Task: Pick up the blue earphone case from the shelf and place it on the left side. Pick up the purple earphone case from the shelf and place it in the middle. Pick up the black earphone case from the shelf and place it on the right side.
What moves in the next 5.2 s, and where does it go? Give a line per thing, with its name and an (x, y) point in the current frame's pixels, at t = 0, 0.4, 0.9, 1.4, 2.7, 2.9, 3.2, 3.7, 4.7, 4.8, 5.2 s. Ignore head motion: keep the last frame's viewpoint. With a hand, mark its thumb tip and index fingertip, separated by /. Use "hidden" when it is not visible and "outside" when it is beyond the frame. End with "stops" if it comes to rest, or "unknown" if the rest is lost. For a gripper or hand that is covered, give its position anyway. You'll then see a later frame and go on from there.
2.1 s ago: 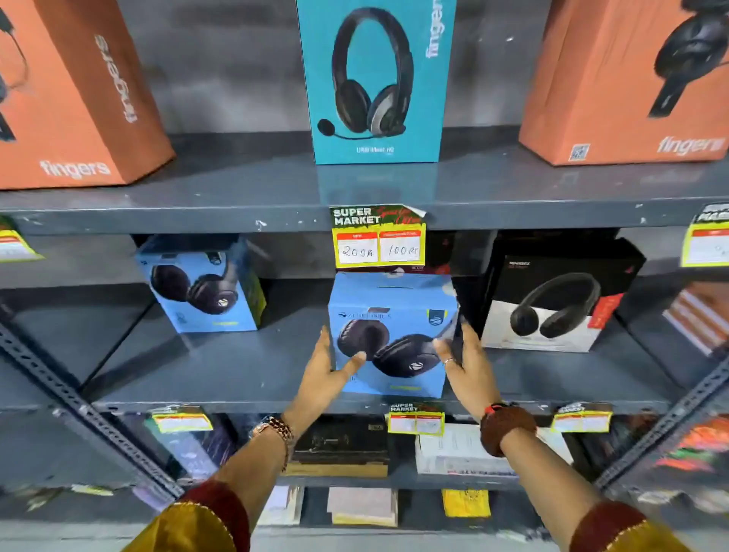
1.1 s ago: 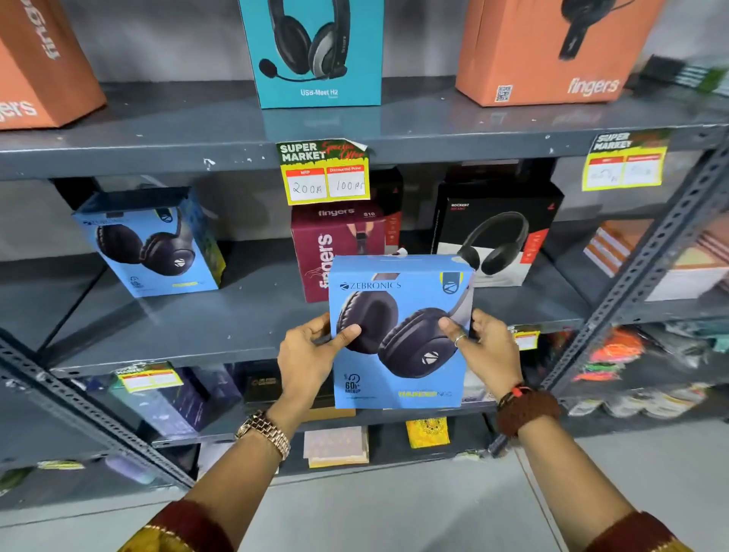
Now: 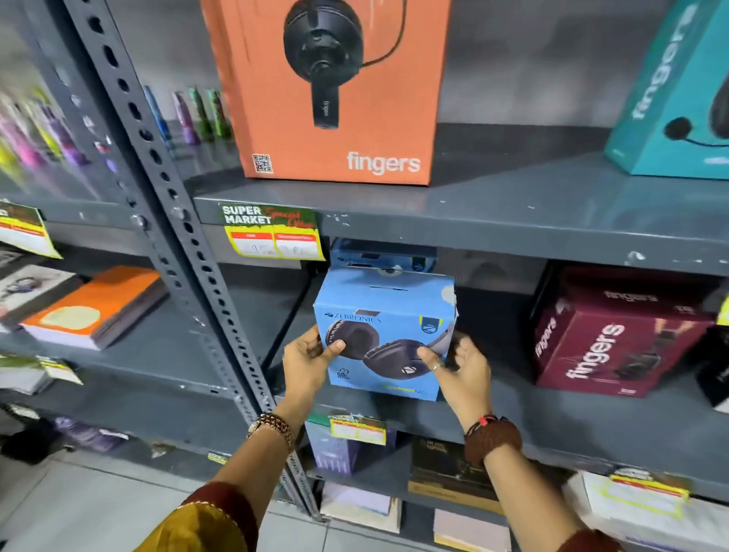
purple Fingers headphone box: (615, 336) (615, 336) (615, 336) (620, 350) (528, 351) (516, 348) (510, 350) stops
black and white Rockerz headphone box: (718, 376) (718, 376) (718, 376) (718, 376) (718, 376) (718, 376) (718, 376) (718, 376) outside outside outside
left hand: (339, 349)/(327, 359) (339, 346)/(330, 330) (466, 402)/(462, 383) (580, 352)/(559, 333) (497, 361)/(478, 342) (479, 366)/(466, 345) (496, 424)/(491, 404) (698, 427)/(704, 417) outside outside outside
right hand: (416, 351)/(432, 336) (422, 363)/(439, 336) (635, 419)/(644, 398) (678, 359)/(680, 339) (578, 391)/(586, 341) (565, 390)/(575, 343) (630, 422)/(629, 382) outside outside outside outside

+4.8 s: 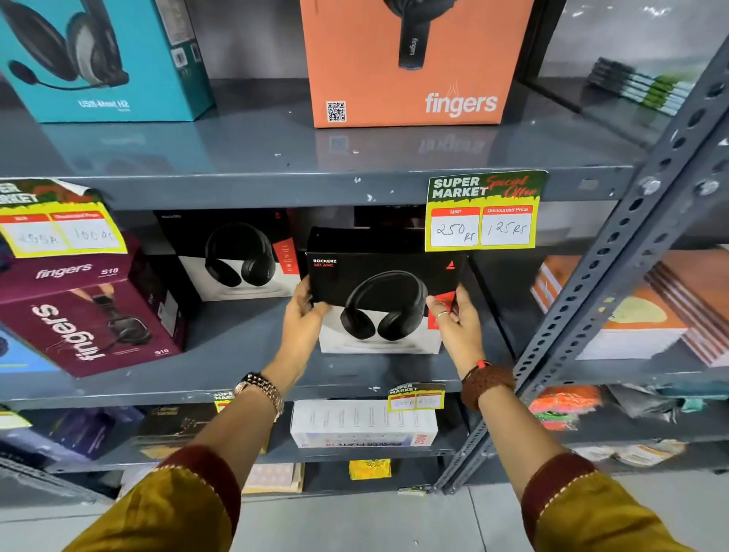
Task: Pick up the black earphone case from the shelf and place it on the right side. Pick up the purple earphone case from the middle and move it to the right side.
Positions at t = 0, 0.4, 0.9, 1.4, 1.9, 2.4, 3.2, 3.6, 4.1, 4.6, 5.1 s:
purple Fingers headphone box: (93, 310) (93, 310) (93, 310) (93, 310) (93, 310) (93, 310) (84, 321) (64, 395) (316, 362) (410, 300) (413, 300)
black and white Rockerz headphone box: (382, 298) (349, 343) (275, 355) (239, 305) (235, 302) (228, 312) stops
left hand: (326, 312)/(321, 279) (263, 351)/(258, 302) (196, 374)/(182, 321) (179, 336)/(163, 287) (165, 345)/(154, 308) (32, 378)/(26, 358) outside outside (196, 414)/(244, 377) (354, 293)/(358, 286) (373, 289)/(378, 299)
right hand: (426, 303)/(445, 285) (413, 355)/(424, 317) (338, 364)/(348, 324) (296, 313)/(305, 288) (297, 318)/(309, 284) (207, 375)/(221, 347) (69, 321)/(108, 288) (85, 405)/(103, 360) (381, 394)/(379, 353) (478, 316)/(475, 289) (478, 320)/(480, 289)

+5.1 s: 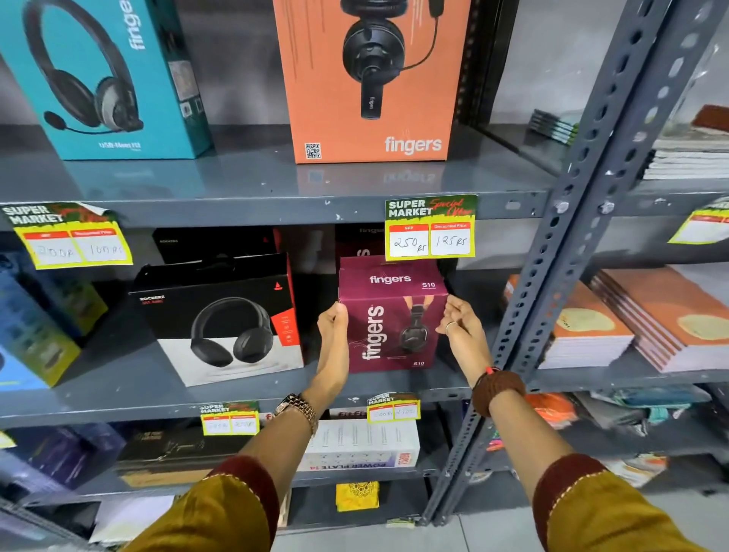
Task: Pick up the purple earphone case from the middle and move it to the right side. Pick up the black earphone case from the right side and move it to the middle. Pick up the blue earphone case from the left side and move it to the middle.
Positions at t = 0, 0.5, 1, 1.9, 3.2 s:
purple Fingers headphone box: (391, 316) (388, 316) (414, 314) stops
black and white Rockerz headphone box: (222, 324) (222, 324) (222, 324) (167, 330) (121, 335)
left hand: (348, 299)/(354, 311) (344, 298)/(352, 307) (161, 322)/(151, 306) (73, 313)/(120, 314) outside
right hand: (443, 327)/(444, 300) (432, 332)/(443, 300) (330, 316)/(340, 272) (223, 346)/(253, 304) outside/(29, 364)

